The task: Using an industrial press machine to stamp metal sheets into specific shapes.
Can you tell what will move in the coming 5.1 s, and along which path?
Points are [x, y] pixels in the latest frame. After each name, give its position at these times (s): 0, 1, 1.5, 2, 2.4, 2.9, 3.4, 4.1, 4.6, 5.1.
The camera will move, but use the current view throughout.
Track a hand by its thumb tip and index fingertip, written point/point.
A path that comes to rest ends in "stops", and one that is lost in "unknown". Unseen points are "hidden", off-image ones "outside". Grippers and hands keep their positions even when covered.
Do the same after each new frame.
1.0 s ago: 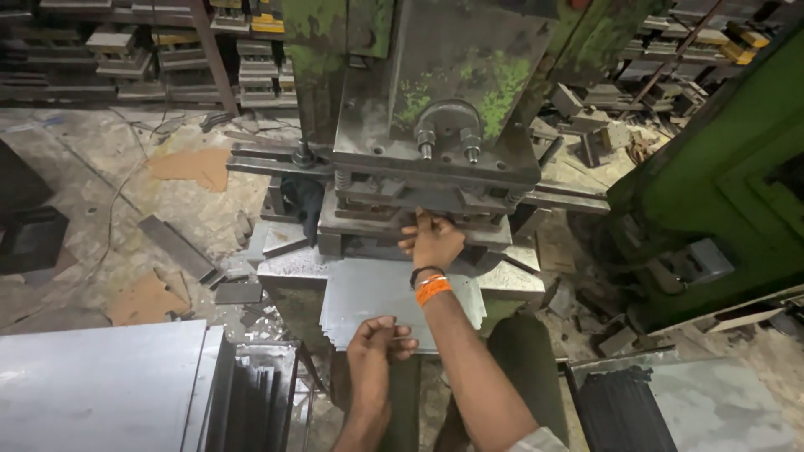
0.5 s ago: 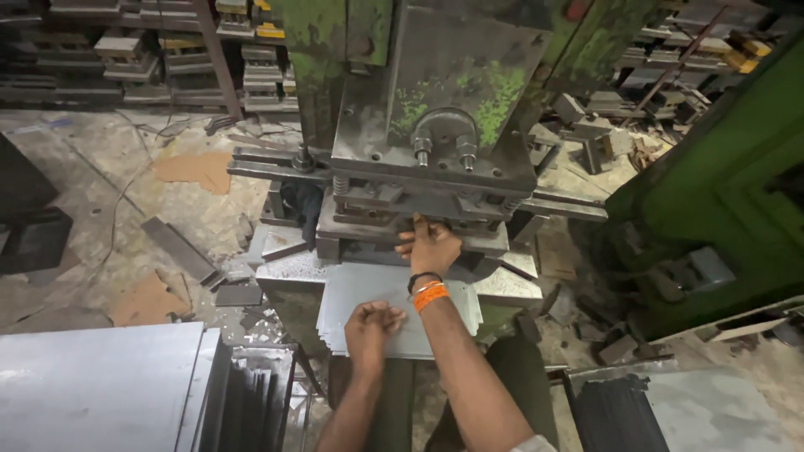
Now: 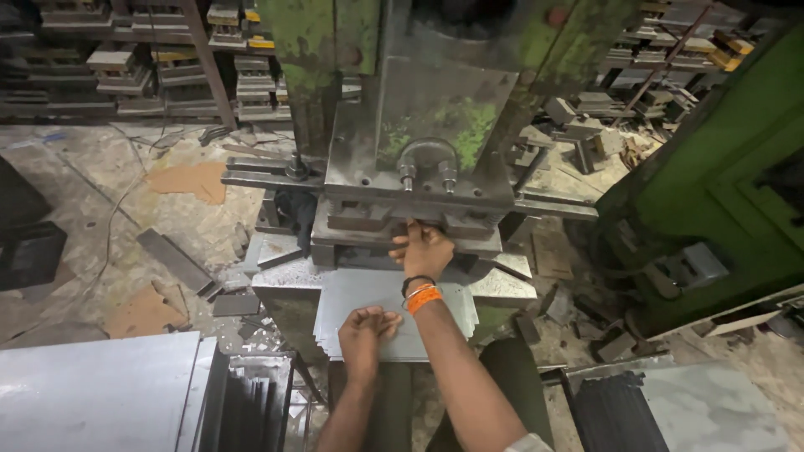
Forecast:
grey metal sheet: [404, 245] [379, 326] stops
grey metal sheet: [85, 397] [85, 397] [111, 408] [116, 408] [123, 402] [91, 391] [141, 334] [405, 232] [400, 209] [406, 213]
left hand: [374, 312]/[379, 311] [232, 291]/[212, 271] outside outside outside outside outside [310, 275]/[335, 275] [352, 297]/[362, 290] [355, 305]/[364, 300]
right hand: [413, 222]/[409, 233] [275, 365]/[285, 324] [194, 383]/[226, 327] [198, 383]/[229, 333] [241, 376]/[257, 335] [246, 410]/[238, 359] [296, 408]/[286, 342] [405, 251]/[406, 265] [400, 215]/[400, 224] [406, 226]/[399, 238]

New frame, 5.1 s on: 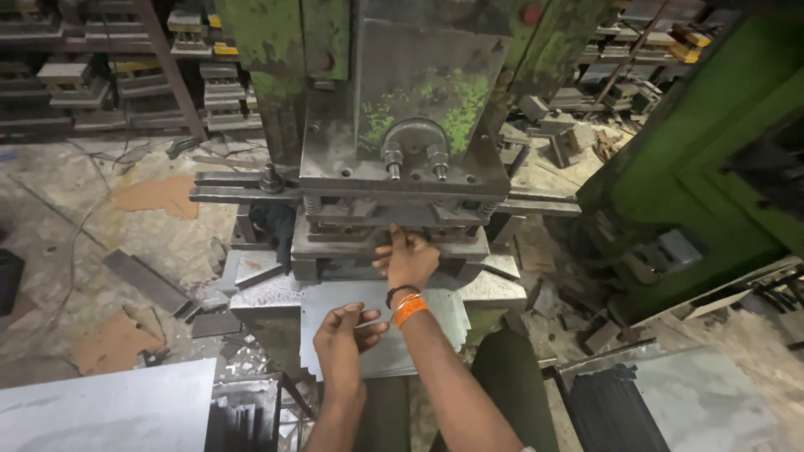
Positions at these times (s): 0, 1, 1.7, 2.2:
grey metal sheet: [397, 215] hidden [363, 304] [349, 359]
grey metal sheet: [100, 413] [100, 413] outside outside
left hand: [352, 311]/[360, 306] [336, 289]/[341, 284] [57, 395]/[5, 378] outside
right hand: [397, 228]/[391, 240] [385, 227]/[380, 243] [374, 342]/[381, 374] [234, 431]/[230, 417]

